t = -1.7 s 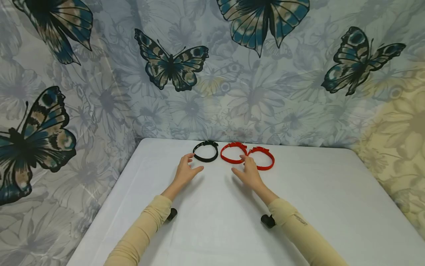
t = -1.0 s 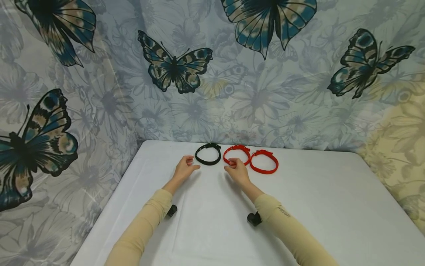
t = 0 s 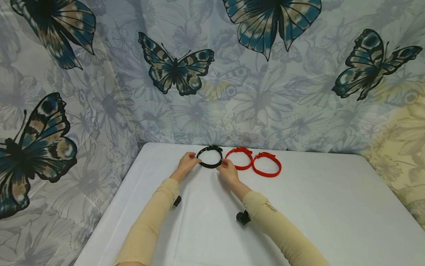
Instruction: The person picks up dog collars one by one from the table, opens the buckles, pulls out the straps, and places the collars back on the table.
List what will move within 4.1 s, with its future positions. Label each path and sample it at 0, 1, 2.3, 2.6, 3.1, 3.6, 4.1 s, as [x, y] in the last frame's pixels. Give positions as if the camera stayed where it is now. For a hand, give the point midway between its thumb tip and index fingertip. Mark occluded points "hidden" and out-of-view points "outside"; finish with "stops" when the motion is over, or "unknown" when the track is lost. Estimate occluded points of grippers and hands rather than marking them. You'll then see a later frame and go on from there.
black dog collar: [210, 157] [209, 159] [227, 182] [233, 192] [242, 210] [243, 220] [243, 221]
left hand: [203, 157] [202, 158] [219, 186] [224, 199] [232, 219] [232, 230] [232, 231]
right hand: [225, 163] [225, 163] [244, 189] [252, 200] [262, 219] [263, 228] [263, 229]

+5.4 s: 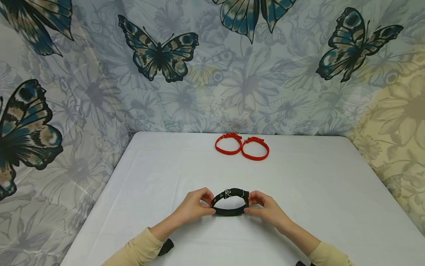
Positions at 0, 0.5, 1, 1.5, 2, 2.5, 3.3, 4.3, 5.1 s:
left hand: [220, 207] [220, 208] [221, 205] [223, 201] [223, 201] [224, 201] [237, 196] stops
right hand: [252, 206] [250, 203] [250, 201] [249, 200] [247, 199] [245, 198] [242, 198] [240, 197] [239, 196]

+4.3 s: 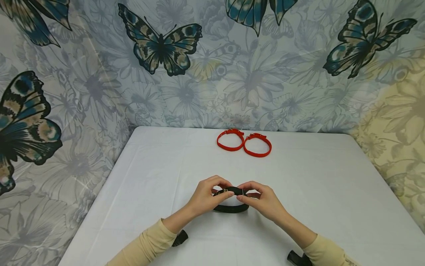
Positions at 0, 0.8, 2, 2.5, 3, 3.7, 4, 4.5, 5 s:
left hand: [239, 192] [240, 195] [239, 190] [235, 190] [233, 186] [234, 184] stops
right hand: [243, 195] [242, 194] [243, 193] [244, 193] [242, 195] [237, 188] stops

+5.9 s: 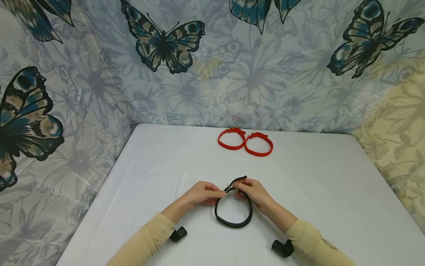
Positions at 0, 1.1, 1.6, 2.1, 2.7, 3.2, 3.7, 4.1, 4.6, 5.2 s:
black dog collar: [234, 205] [234, 206] [234, 209] [235, 209] [235, 212] [234, 213] [234, 212] [234, 213] [235, 212] [232, 196]
left hand: [230, 195] [230, 195] [232, 197] [231, 196] [232, 195] [233, 195] [232, 193] [230, 195] [225, 191] [208, 167]
right hand: [239, 187] [241, 187] [239, 190] [242, 186] [241, 189] [241, 188] [246, 185] [251, 184] [252, 187] [267, 177]

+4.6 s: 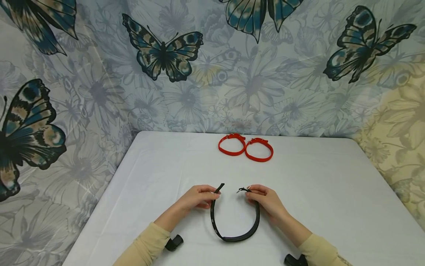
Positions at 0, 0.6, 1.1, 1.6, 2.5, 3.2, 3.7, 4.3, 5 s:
black dog collar: [235, 218] [232, 201] [237, 182] [239, 174] stops
left hand: [225, 196] [208, 173] [201, 167] [200, 164] [200, 168] [201, 175] [204, 180] [214, 166] [220, 145]
right hand: [253, 192] [267, 181] [283, 173] [290, 168] [294, 169] [296, 176] [289, 179] [266, 167] [249, 157]

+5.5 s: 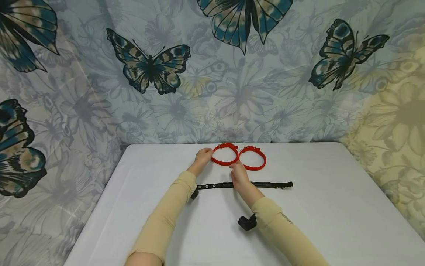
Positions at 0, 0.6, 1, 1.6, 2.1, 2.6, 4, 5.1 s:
red dog collar: [225, 154] [224, 154] [221, 155] [220, 161] [223, 169] [224, 178] [229, 214] [229, 216]
left hand: [218, 150] [218, 152] [214, 154] [212, 161] [215, 173] [216, 184] [218, 221] [221, 223]
right hand: [240, 164] [238, 162] [240, 160] [239, 165] [241, 176] [242, 186] [250, 217] [249, 219]

